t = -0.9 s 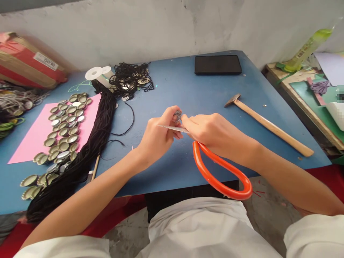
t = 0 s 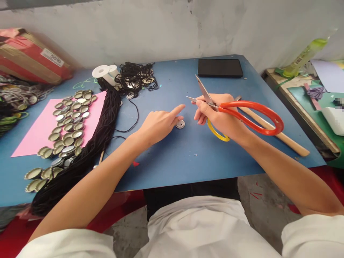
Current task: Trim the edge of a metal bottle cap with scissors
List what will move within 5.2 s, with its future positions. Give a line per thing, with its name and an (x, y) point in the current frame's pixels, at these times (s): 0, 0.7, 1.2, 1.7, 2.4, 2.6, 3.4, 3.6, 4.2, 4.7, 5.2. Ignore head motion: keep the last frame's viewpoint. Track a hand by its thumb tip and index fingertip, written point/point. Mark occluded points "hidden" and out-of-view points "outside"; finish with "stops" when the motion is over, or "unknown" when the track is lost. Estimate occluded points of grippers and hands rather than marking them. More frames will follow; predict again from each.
scissors with red and yellow handles: (221, 108) (219, 106) (219, 103) (213, 111) (189, 97) (191, 95) (190, 93) stops
left hand: (179, 118)/(183, 110) (178, 125)/(181, 116) (181, 116)/(178, 115) (206, 143)/(209, 144) (193, 62)/(187, 81) (200, 52)/(197, 71) (183, 123)/(182, 120) stops
right hand: (191, 99)/(196, 115) (191, 99)/(193, 110) (192, 94)/(194, 105) (202, 96)/(195, 103) (188, 109)/(188, 103) (189, 102)/(193, 108) (186, 104)/(192, 108) (186, 106)/(191, 110) stops

